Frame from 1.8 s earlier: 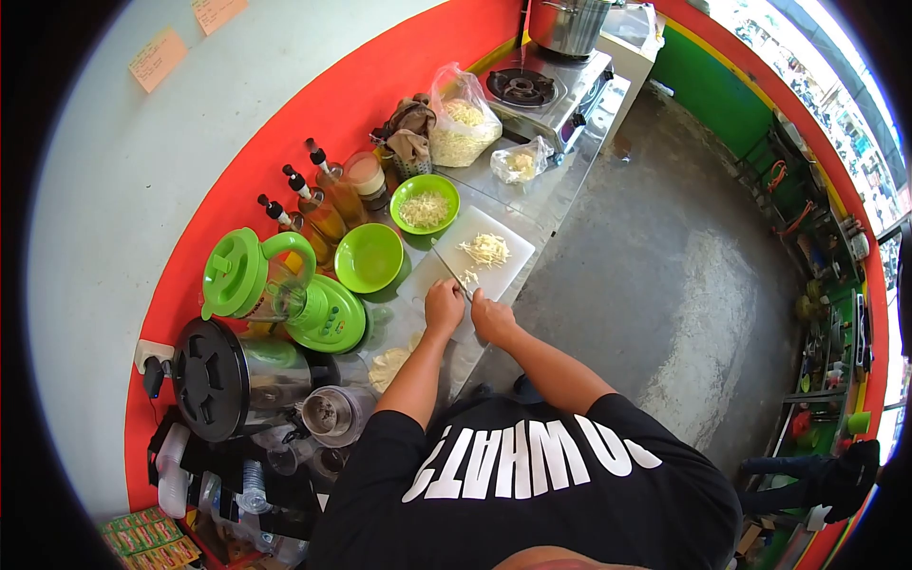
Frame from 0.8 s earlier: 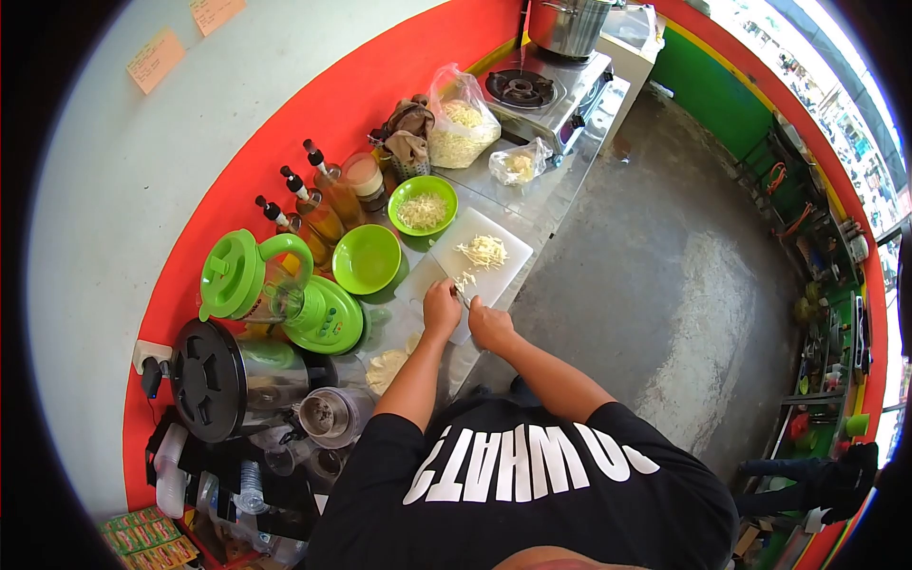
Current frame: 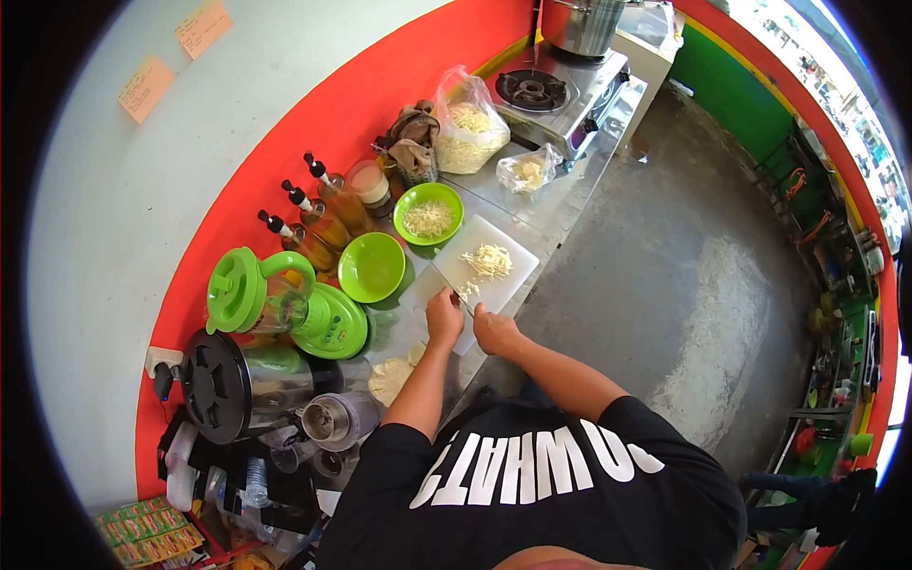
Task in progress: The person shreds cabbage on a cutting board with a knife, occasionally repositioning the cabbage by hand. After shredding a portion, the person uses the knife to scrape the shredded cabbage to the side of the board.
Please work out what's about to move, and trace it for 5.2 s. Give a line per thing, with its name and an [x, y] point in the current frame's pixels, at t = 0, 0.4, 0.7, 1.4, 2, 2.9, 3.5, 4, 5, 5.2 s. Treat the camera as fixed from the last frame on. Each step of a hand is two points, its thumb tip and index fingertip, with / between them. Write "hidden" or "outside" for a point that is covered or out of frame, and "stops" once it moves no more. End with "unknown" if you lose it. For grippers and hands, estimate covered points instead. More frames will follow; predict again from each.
kitchen knife: [459, 296] [453, 289] [478, 295] [479, 310] [480, 313] [476, 304] [471, 308] stops
small cabbage chunk: [455, 298] [453, 297] [457, 311] [459, 338] [453, 339] [470, 310] stops
left hand: [452, 302]/[455, 299] [455, 300]/[456, 297] [461, 315]/[458, 309] [462, 339]/[458, 336] [463, 346]/[459, 340] [469, 317]/[471, 314] stops
right hand: [486, 335]/[485, 319] [493, 322]/[491, 311] [529, 308]/[524, 298] [520, 316]/[519, 304] [521, 311]/[513, 301] [514, 311]/[515, 301] [516, 316]/[510, 307] [518, 323]/[514, 315] stops

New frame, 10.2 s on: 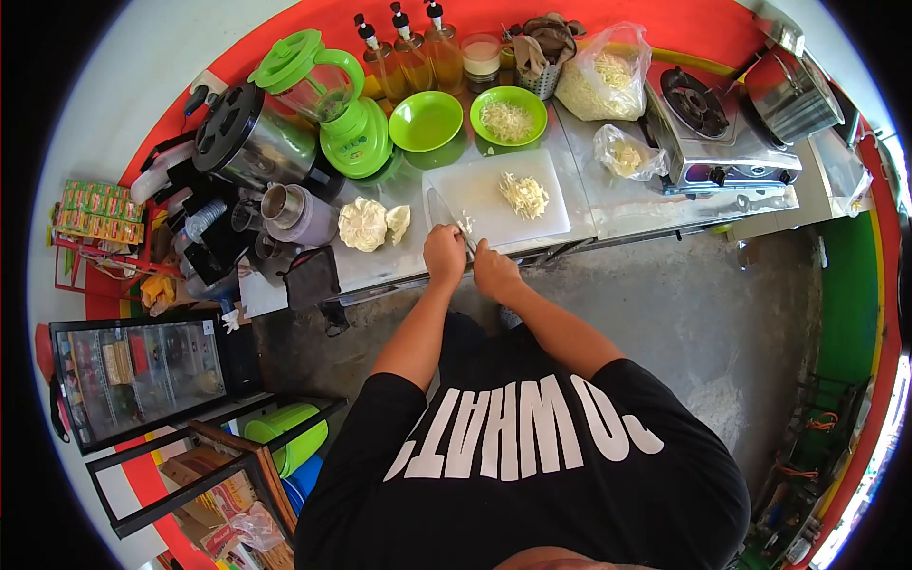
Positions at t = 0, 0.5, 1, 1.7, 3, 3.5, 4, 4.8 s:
kitchen knife: [457, 222] [454, 220] [455, 217] [509, 220] [531, 229] [525, 221] [522, 218] [513, 216]
cabbage leaf wedge: [399, 221] [399, 221] [399, 221] [399, 221] [469, 222] [480, 210] [456, 209] [460, 210]
left hand: [457, 234]/[457, 234] [455, 235]/[456, 235] [453, 236]/[447, 238] [446, 243]/[441, 241] [465, 233]/[455, 221] [479, 216]/[479, 194] [447, 211]/[443, 189] [461, 214]/[457, 198]
right hand: [483, 272]/[487, 257] [480, 265]/[484, 252] [477, 258]/[487, 250] [530, 262]/[537, 250] [558, 263]/[561, 256] [543, 254]/[548, 243] [543, 253]/[546, 242] [533, 254]/[537, 246]

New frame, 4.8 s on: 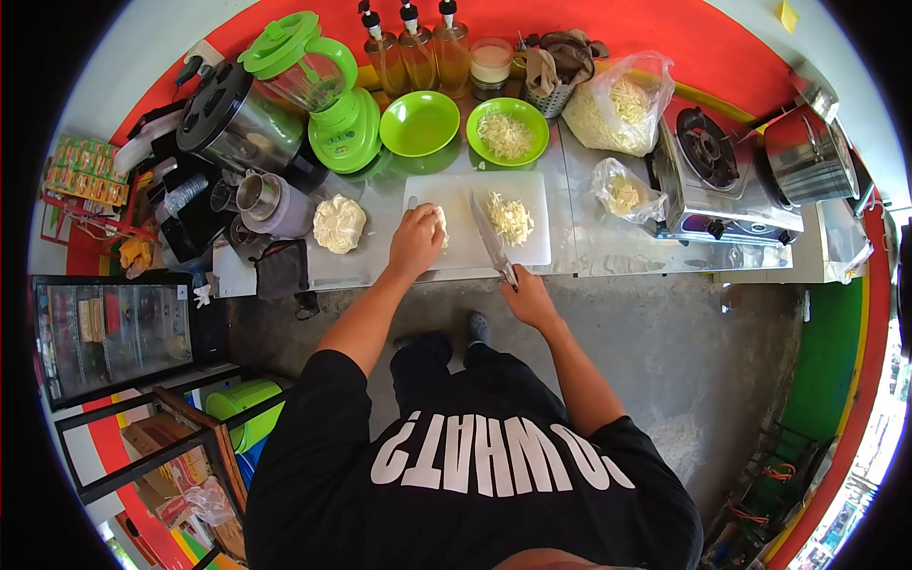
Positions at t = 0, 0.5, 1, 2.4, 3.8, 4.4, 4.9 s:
kitchen knife: [493, 241] [492, 237] [492, 238] [463, 231] [462, 232] [459, 220] [456, 218]
left hand: [439, 231]/[438, 213] [453, 224]/[444, 208] [443, 229]/[443, 210] [457, 229]/[454, 225] stops
right hand: [506, 284]/[513, 275] [505, 280]/[512, 271] [503, 280]/[512, 269] [470, 265]/[482, 267] [471, 276]/[478, 266] [472, 269]/[478, 256] [467, 276]/[474, 259]

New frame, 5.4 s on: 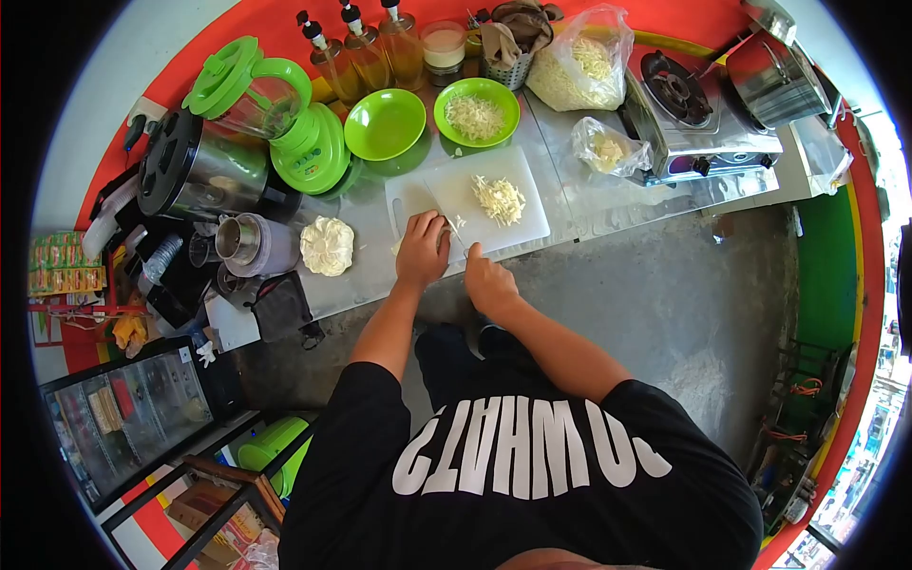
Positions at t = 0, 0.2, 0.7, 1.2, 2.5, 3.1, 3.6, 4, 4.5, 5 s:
right hand: [477, 274]/[480, 259] [477, 268]/[480, 257] [479, 262]/[482, 253] [477, 269]/[481, 261] [470, 263]/[475, 256] [464, 255]/[468, 249] [461, 263]/[466, 252] [461, 257]/[466, 249] [456, 267]/[463, 260] [485, 265]/[492, 256]

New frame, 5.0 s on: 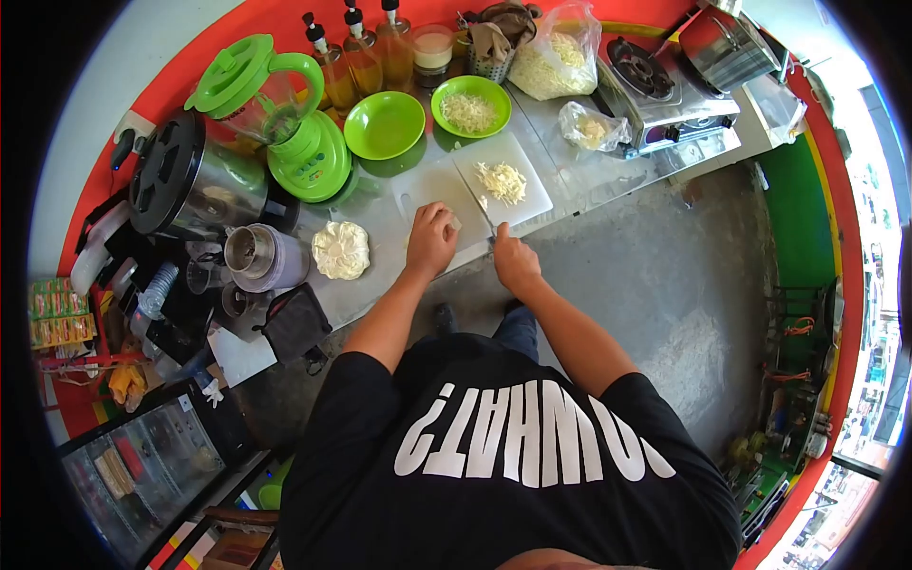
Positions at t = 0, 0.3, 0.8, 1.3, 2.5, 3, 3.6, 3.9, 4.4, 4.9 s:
kitchen knife: [477, 204] [465, 210] [457, 210] [457, 203] [454, 205] [456, 218] [478, 208] [469, 215] [479, 214] [480, 207]
cabbage leaf wedge: [449, 228] [450, 220] [455, 222] [454, 217] [452, 220] [448, 221] [449, 218] [443, 210] [443, 209] [460, 216]
left hand: [449, 225]/[451, 215] [452, 221]/[455, 212] [452, 222]/[455, 216] [453, 221]/[452, 212] [449, 221]/[449, 215] [449, 222]/[448, 214] [449, 219]/[450, 210] [444, 205]/[439, 197] [455, 233]/[459, 220] [469, 216]/[469, 209]
right hand: [502, 245]/[506, 236] [490, 252]/[496, 241] [477, 251]/[481, 247] [479, 244]/[484, 236] [477, 250]/[479, 238] [475, 258]/[480, 251] [493, 256]/[499, 242] [489, 258]/[498, 251] [496, 250]/[509, 255] [500, 240]/[508, 248]

